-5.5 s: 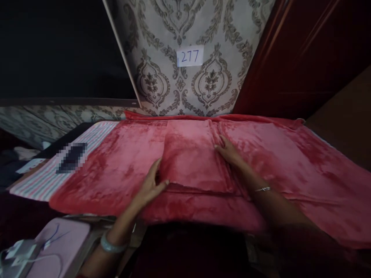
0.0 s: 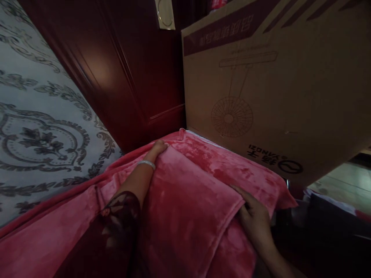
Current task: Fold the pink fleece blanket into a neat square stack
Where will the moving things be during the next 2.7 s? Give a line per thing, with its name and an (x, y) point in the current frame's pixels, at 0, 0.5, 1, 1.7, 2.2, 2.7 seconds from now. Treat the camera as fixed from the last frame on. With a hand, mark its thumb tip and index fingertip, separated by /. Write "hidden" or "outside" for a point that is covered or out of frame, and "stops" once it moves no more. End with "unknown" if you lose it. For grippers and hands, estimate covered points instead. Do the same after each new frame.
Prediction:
pink fleece blanket: (180, 212) (180, 210) (156, 231) (144, 247) (142, 243) (132, 270)
left hand: (169, 144)/(166, 146) (168, 146)/(165, 148) (131, 172)/(128, 170) (118, 180)/(120, 171) (111, 228)/(111, 210) (99, 237)/(107, 239)
right hand: (238, 199)/(229, 186) (236, 197)/(228, 187) (199, 262)/(186, 244) (155, 250)/(148, 220) (139, 257)/(131, 229) outside

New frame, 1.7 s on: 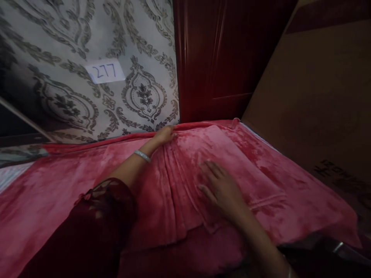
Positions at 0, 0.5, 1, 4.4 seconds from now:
pink fleece blanket: (185, 181) (183, 180) (178, 187) (141, 178)
left hand: (175, 135)/(177, 131) (166, 162)/(166, 153) (162, 162)/(164, 166) (120, 115)/(119, 115)
right hand: (200, 182)/(198, 165) (181, 185)/(179, 168) (168, 211)/(170, 214) (153, 224)/(147, 199)

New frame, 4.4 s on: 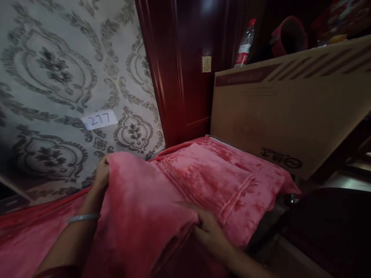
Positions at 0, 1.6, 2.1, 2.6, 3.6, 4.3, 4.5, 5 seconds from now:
pink fleece blanket: (159, 197) (203, 165) (139, 171) (144, 230) (148, 233) (147, 238) (145, 233) (157, 230)
left hand: (126, 151)/(123, 151) (176, 122)/(173, 122) (78, 150)/(72, 146) outside outside outside (118, 220)/(111, 201) (144, 206)/(136, 194)
right hand: (187, 224)/(173, 209) (244, 156)/(246, 146) (185, 137)/(180, 124) (210, 226)/(195, 213) (209, 230)/(195, 213) (192, 204)/(184, 184) (153, 184)/(152, 170) (162, 187)/(164, 177)

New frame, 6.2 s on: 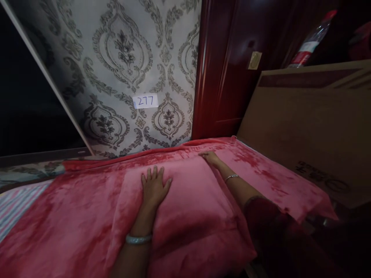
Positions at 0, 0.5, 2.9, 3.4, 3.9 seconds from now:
pink fleece blanket: (177, 202) (176, 198) (169, 197) (168, 205) (177, 199)

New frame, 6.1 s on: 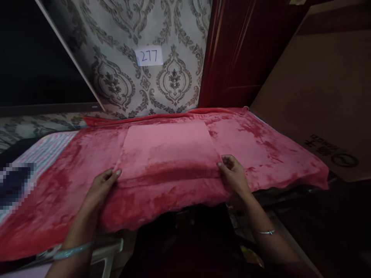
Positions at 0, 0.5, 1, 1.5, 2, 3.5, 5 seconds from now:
right hand: (217, 163)/(218, 160) (213, 159)/(215, 154) (221, 165)/(222, 155) (179, 162)/(175, 149) (181, 162)/(175, 150) (167, 176)/(158, 167) (182, 163)/(178, 152)

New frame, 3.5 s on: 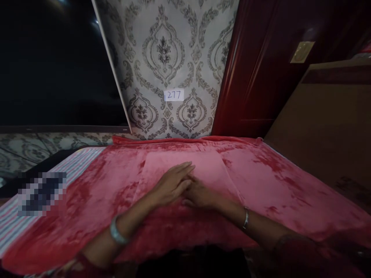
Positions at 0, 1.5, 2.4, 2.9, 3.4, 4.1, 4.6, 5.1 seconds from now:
left hand: (190, 184)/(196, 169) (171, 203)/(172, 184) (172, 208)/(170, 188) (171, 208)/(169, 187) (198, 227)/(200, 201) (191, 228)/(201, 204) (194, 219)/(201, 198) (229, 230)/(229, 206)
right hand: (181, 202)/(172, 191) (197, 190)/(193, 178) unknown

